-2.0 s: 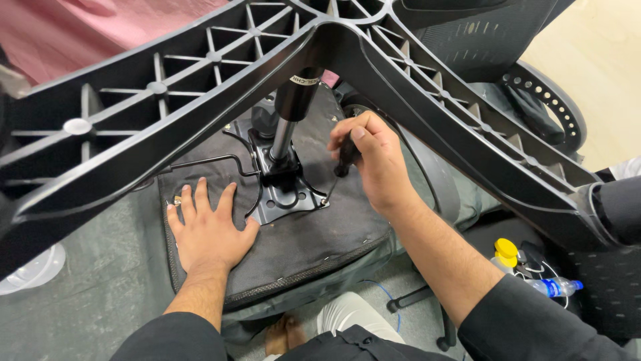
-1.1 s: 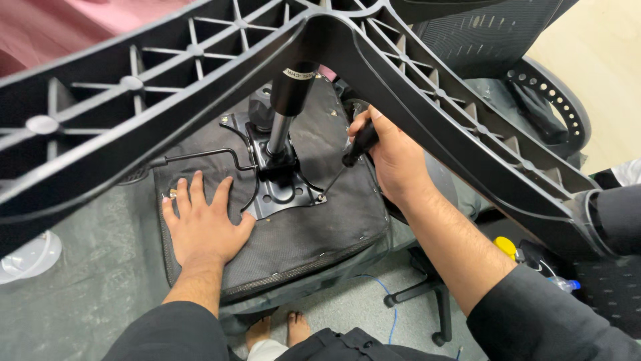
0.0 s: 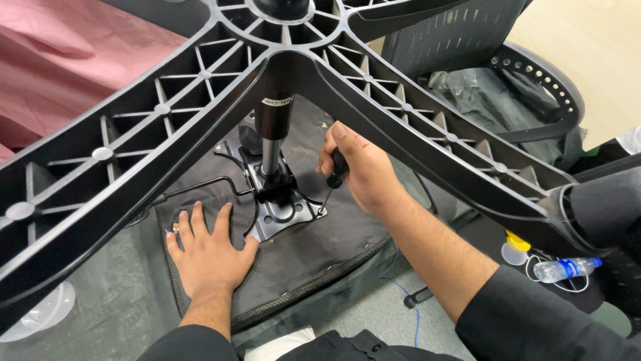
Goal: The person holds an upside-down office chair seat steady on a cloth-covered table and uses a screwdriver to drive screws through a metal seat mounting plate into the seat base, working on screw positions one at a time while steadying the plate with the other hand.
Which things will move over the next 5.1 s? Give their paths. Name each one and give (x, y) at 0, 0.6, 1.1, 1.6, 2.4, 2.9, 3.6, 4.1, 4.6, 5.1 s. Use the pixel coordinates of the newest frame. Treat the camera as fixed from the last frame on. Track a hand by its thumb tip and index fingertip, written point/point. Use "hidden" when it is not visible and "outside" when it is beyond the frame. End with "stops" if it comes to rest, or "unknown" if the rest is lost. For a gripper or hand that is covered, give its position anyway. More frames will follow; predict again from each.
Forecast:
black-handled screwdriver: (335, 178) (332, 180) (328, 176) (324, 173) (335, 174) (329, 175) (323, 171) (330, 172) stops
right hand: (340, 127)/(332, 151) (339, 126)/(322, 160) (319, 141)/(313, 152) (331, 126)/(310, 145) (338, 124)/(329, 139) (325, 126)/(320, 146) (319, 123)/(305, 141) (322, 134)/(326, 135) (340, 120)/(325, 133) (352, 114)/(332, 139)

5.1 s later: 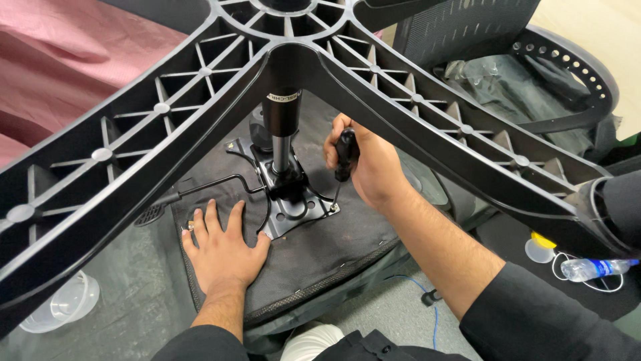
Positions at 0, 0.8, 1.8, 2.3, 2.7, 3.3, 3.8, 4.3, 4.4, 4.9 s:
black-handled screwdriver: (342, 172) (341, 163) (333, 158) (331, 160) (331, 159) (335, 173) (342, 167) (333, 159) (335, 164) (339, 169)
right hand: (360, 111)/(340, 137) (353, 110)/(335, 122) (342, 91)/(325, 105) (329, 102)/(314, 103) (334, 94)/(319, 109) (332, 121)/(335, 137) (347, 116)/(345, 133) (336, 101)/(326, 117) (340, 105)/(335, 112) (335, 120)/(343, 125)

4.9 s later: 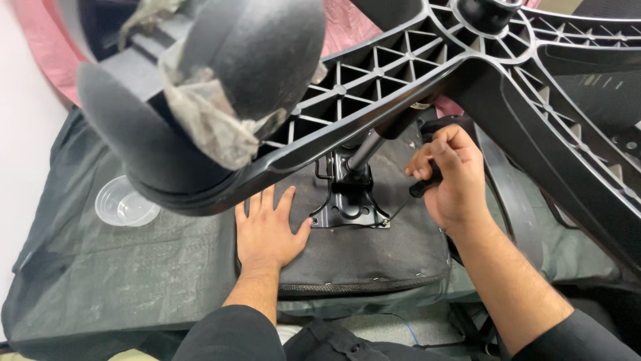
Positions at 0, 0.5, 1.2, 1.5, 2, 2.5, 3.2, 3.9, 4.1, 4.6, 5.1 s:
black-handled screwdriver: (418, 189) (415, 182) (422, 188) (428, 186) (427, 183) (421, 186) (420, 183) (419, 182) (422, 183) (428, 182) (433, 190)
right hand: (436, 141)/(438, 148) (443, 134)/(427, 128) (463, 136)/(442, 153) (459, 140)/(447, 155) (468, 131)/(450, 147) (465, 133)/(445, 152) (459, 132)/(438, 146) (454, 125)/(436, 148) (460, 124)/(440, 153) (469, 131)/(447, 145) (462, 145)/(454, 161)

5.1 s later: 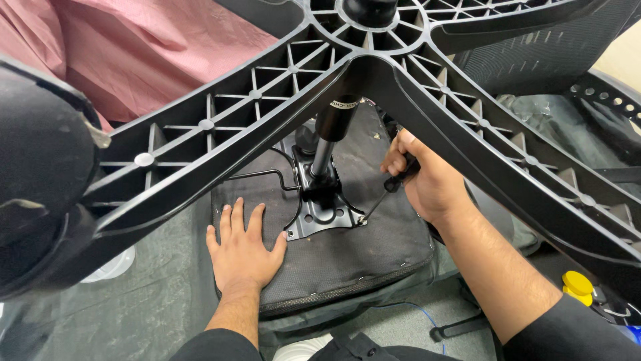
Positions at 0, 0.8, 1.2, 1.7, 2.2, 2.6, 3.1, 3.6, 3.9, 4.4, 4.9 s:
black-handled screwdriver: (392, 185) (385, 181) (388, 179) (386, 181) (383, 180) (378, 177) (380, 180) (383, 178) (381, 182) (386, 179) (379, 186)
right hand: (407, 136)/(406, 152) (400, 123)/(397, 147) (414, 130)/(400, 141) (417, 130)/(398, 143) (411, 127)/(394, 142) (400, 122)/(370, 136) (412, 116)/(384, 145) (406, 118)/(387, 138) (401, 121)/(388, 150) (411, 126)/(395, 140) (400, 138)/(378, 152)

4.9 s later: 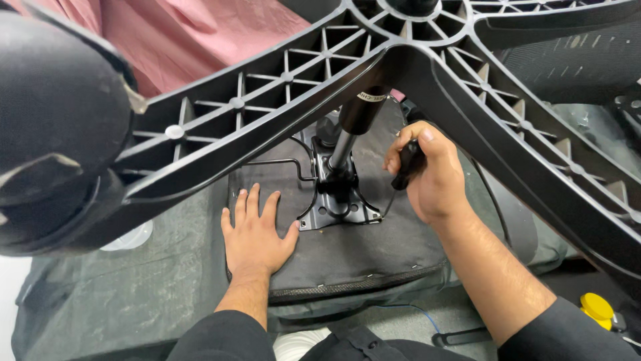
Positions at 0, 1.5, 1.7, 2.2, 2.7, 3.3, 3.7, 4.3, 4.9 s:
black-handled screwdriver: (400, 182) (431, 177) (431, 178) (438, 182) (437, 181) (405, 178) (316, 186) (153, 255) (152, 241)
small metal screw: (379, 218) (379, 218) (379, 218) (376, 218) (379, 215) (342, 220) (247, 245) (60, 244) hidden
left hand: (296, 225)/(275, 192) (297, 225)/(276, 192) (296, 226)/(276, 192) (378, 223)/(375, 205) (380, 221)/(377, 216) (341, 222)/(342, 214) (256, 243)/(255, 236) (108, 232)/(101, 234) (114, 233)/(118, 231)
right hand: (427, 135)/(402, 148) (488, 124)/(467, 139) (481, 130)/(465, 144) (497, 132)/(472, 143) (492, 133)/(471, 148) (468, 119)/(447, 138) (366, 122)/(353, 141) (133, 199)/(140, 204) (143, 181)/(155, 194)

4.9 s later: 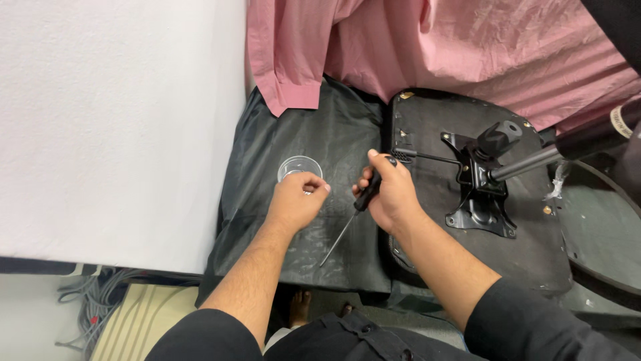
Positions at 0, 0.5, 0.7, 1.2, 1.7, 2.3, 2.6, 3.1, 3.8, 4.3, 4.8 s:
black-handled screwdriver: (362, 203) (425, 208) (467, 218) (568, 177) (558, 163) (565, 177) (553, 177) (543, 175) (535, 175) (529, 175) (536, 176)
black office chair seat with wheeled base: (487, 183) (487, 183) (487, 183) (466, 174) (458, 169) (460, 180) (461, 179) (455, 174) (424, 155) (454, 165) (455, 168)
left hand: (324, 188)/(321, 187) (370, 214)/(363, 220) (370, 216)/(362, 208) (387, 222)/(359, 231) (382, 218)/(351, 219) (367, 181)/(332, 169) (368, 194)/(331, 166) (399, 232)/(380, 245) (357, 198)/(332, 198) (379, 177)/(358, 140) (390, 210)/(355, 212)
right hand: (373, 152)/(375, 165) (446, 164)/(448, 165) (485, 165)/(489, 172) (555, 132)/(563, 106) (551, 123)/(551, 111) (574, 119)/(580, 117) (564, 119)/(575, 115) (569, 120)/(576, 116) (520, 111)/(521, 103) (529, 120)/(546, 103) (542, 133)/(548, 115)

